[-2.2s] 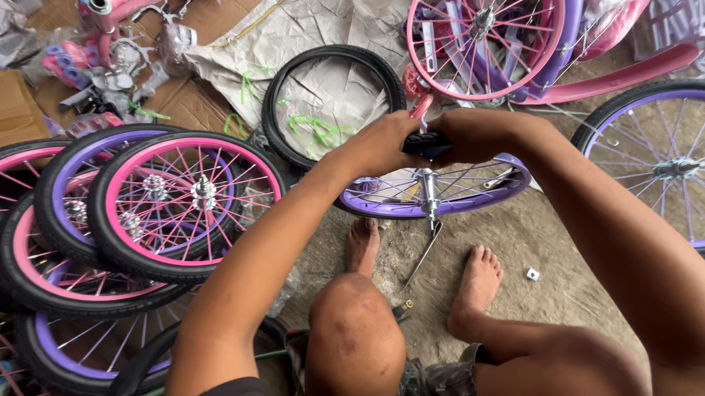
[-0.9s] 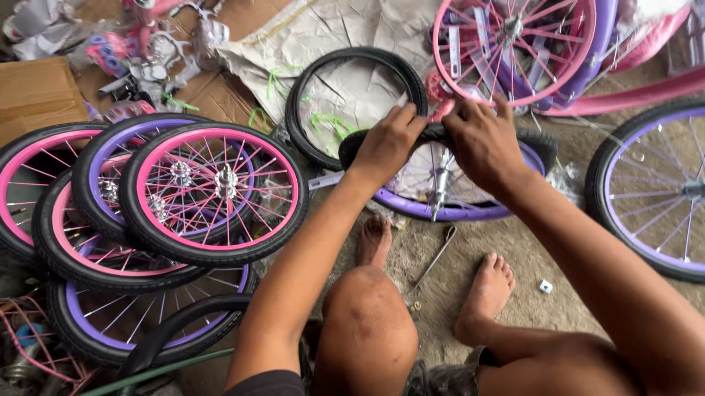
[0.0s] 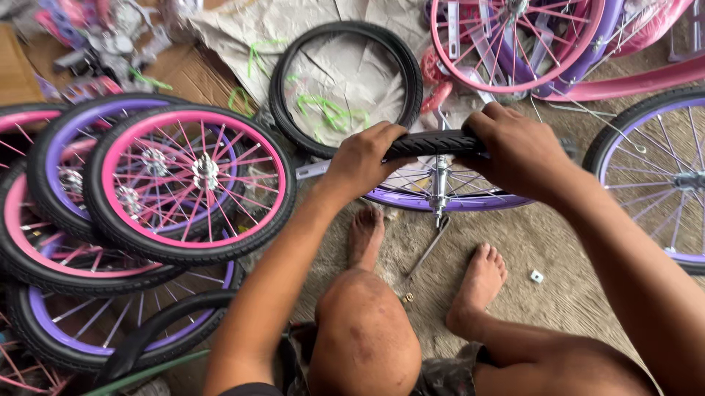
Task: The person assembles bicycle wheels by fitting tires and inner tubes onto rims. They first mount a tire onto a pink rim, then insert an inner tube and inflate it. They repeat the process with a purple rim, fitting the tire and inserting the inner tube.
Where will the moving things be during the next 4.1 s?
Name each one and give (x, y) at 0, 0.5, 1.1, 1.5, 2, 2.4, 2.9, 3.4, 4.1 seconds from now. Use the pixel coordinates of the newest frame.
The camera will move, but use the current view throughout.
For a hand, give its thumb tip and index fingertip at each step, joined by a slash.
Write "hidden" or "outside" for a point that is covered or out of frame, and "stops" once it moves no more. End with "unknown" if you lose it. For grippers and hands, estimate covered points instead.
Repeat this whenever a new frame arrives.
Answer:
purple spoked wheel with black tire: (441, 173) (444, 194) (443, 183) (437, 200) (431, 180) (434, 161) (407, 192) (421, 221) (430, 170)
left hand: (416, 163)/(406, 135) (407, 205)/(387, 175) (410, 194)/(404, 157) (439, 215)/(429, 182) (429, 177)/(431, 149) (446, 124)/(449, 108) (369, 204)/(364, 163) (407, 244)/(414, 204) (424, 143)/(427, 133)
right hand: (456, 162)/(476, 139) (506, 207)/(504, 173) (496, 177)/(494, 164) (463, 224)/(454, 192) (450, 181)/(458, 167) (462, 139)/(480, 134) (458, 223)/(453, 208) (450, 261)/(445, 217) (452, 158)/(469, 145)

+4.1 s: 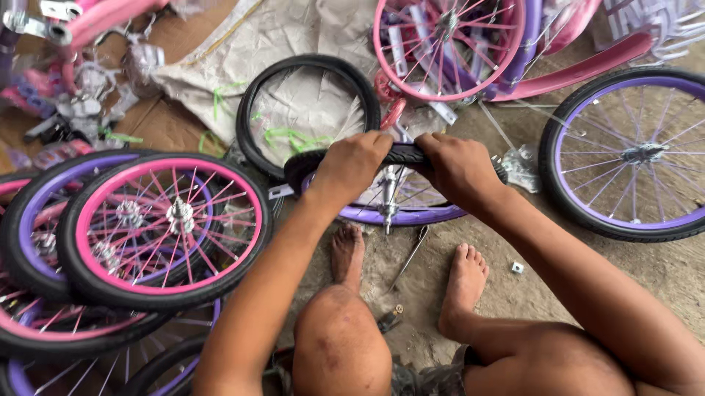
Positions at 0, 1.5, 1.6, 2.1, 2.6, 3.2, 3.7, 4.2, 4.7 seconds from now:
purple spoked wheel with black tire: (392, 181) (366, 205) (367, 211) (353, 236) (379, 232) (376, 228) (379, 246) (365, 267) (359, 273)
left hand: (382, 157)/(383, 148) (361, 215)/(356, 183) (361, 230)/(352, 200) (389, 305)/(371, 274) (395, 257)/(368, 247) (394, 237)/(357, 240) (391, 273)/(361, 267) (356, 299)/(330, 300) (319, 265)/(295, 268)
right hand: (411, 168)/(424, 153) (424, 209)/(422, 196) (424, 219)/(420, 205) (414, 272)/(400, 250) (411, 231)/(412, 226) (399, 231)/(404, 229) (436, 257)/(429, 242) (471, 320)/(451, 298) (471, 337)/(449, 309)

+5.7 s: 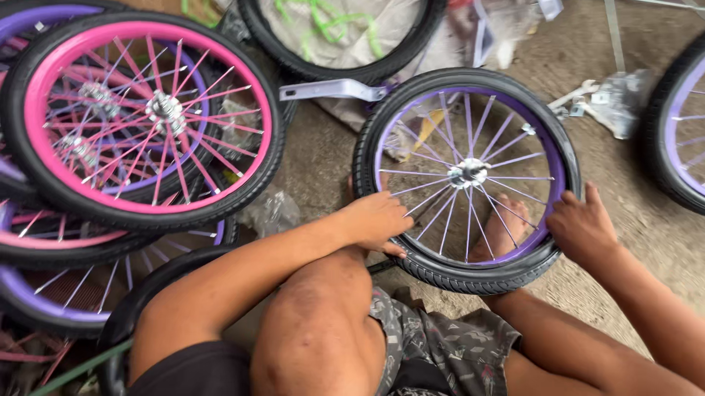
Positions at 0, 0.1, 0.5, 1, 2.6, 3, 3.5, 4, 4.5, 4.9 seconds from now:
black rubber inner tube: hidden hidden hidden hidden (453, 203) (440, 214) (550, 182) (642, 156) (633, 130) (622, 134)
clear plastic bag of inner tubes: (245, 116) (245, 116) (245, 116) (245, 116) (352, 161) (349, 171) (357, 140) (340, 160) (336, 162) (348, 156)
left hand: (401, 258)/(397, 225) (396, 253)/(395, 222) (315, 126)/(312, 123) (320, 122)/(289, 99) (435, 221)/(436, 197) (430, 234)/(430, 199) (384, 199)/(402, 176) (303, 188)/(317, 163) (311, 179)/(312, 164) (349, 166)/(333, 131)
right hand: (560, 230)/(559, 228) (554, 238)/(550, 230) (517, 232)/(527, 215) (519, 226)/(530, 219) (480, 211)/(479, 184) (462, 223)/(476, 216) unknown

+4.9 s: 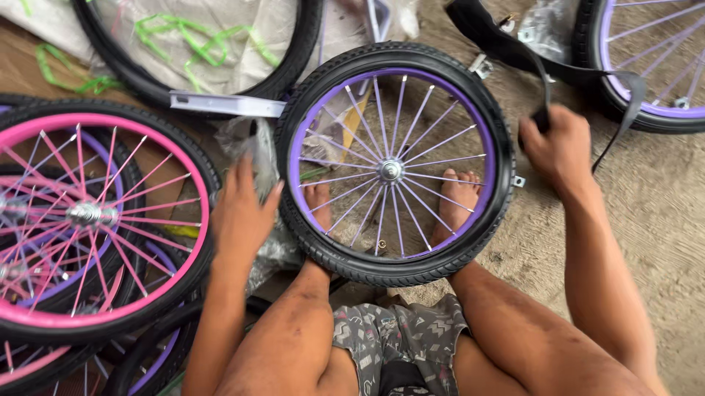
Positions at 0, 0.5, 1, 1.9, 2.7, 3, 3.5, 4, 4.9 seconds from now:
black rubber inner tube: (551, 72) (476, 158) (490, 146) (407, 183) (432, 162) (493, 207) (463, 270) (406, 186) (405, 168)
left hand: (279, 189)/(250, 157) (303, 180)/(263, 147) (313, 228)/(274, 223) (332, 182)/(319, 145) (367, 233)/(384, 204) (387, 243)/(398, 212) (315, 263)/(329, 244) (372, 124)/(369, 100) (402, 116)/(414, 61)
right hand: (516, 115)/(531, 123) (465, 168)/(473, 131) (453, 126)/(447, 107) (353, 269)/(349, 197) (477, 139)/(474, 136) (435, 174)/(454, 151) (493, 157)/(495, 150) (446, 145)/(454, 103) (445, 125)/(440, 83)

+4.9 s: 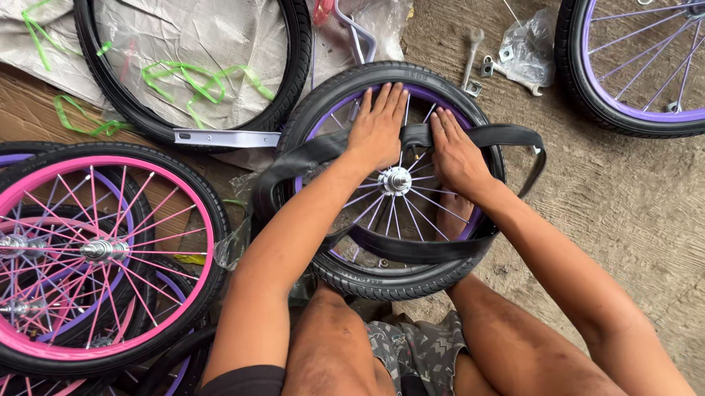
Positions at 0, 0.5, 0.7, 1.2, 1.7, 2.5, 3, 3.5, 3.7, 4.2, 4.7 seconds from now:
purple spoked wheel with black tire: (394, 180) (396, 176) (394, 178) (379, 184) (363, 188) (372, 197) (388, 206) (388, 210) (390, 222) (415, 272) (417, 272)
black rubber inner tube: (402, 187) (403, 183) (399, 177) (395, 176) (396, 170) (415, 186) (426, 191) (412, 216) (424, 261) (485, 269) (504, 251)
left hand: (396, 137)/(404, 84) (408, 103)/(407, 67) (407, 87)/(401, 68) (378, 99)/(371, 76) (352, 104)/(349, 76) (411, 251)/(427, 206) (465, 164)/(454, 77) (438, 137)/(412, 105) (442, 160)/(426, 124) (483, 235)/(464, 198) (498, 232)/(479, 206)
right hand: (438, 144)/(429, 104) (440, 130)/(437, 79) (431, 122)/(427, 67) (410, 120)/(399, 73) (402, 121)/(382, 76) (460, 182)/(460, 138) (453, 186)/(452, 143) (453, 227)/(446, 167) (480, 297)/(478, 227) (526, 342)/(515, 318) (573, 287)/(550, 270)

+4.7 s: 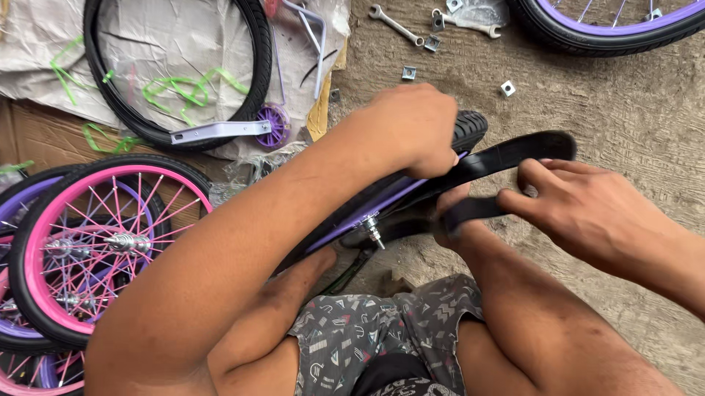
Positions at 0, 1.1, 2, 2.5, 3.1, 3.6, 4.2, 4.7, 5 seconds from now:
purple spoked wheel with black tire: (366, 209) (400, 219) (410, 217) (421, 221) (431, 238) (429, 243) (441, 238) (425, 195) (332, 145)
black rubber inner tube: (468, 187) (507, 185) (511, 180) (521, 181) (559, 193) (543, 201) (556, 185) (493, 154) (403, 138)
left hand: (438, 160)/(424, 142) (477, 165)/(469, 157) (477, 167)/(472, 178) (481, 162)/(480, 173) (519, 170)/(517, 177) (514, 166)/(509, 169) (520, 165)/(506, 169) (496, 100)/(494, 86) (379, 60)/(369, 15)
right hand: (541, 209)/(515, 197) (495, 167)/(515, 158) (524, 162)/(506, 155) (509, 155)/(519, 155) (535, 174)/(548, 171) (513, 184)/(528, 173) (549, 179)/(542, 167) (489, 150)/(492, 118) (430, 75)/(430, 24)

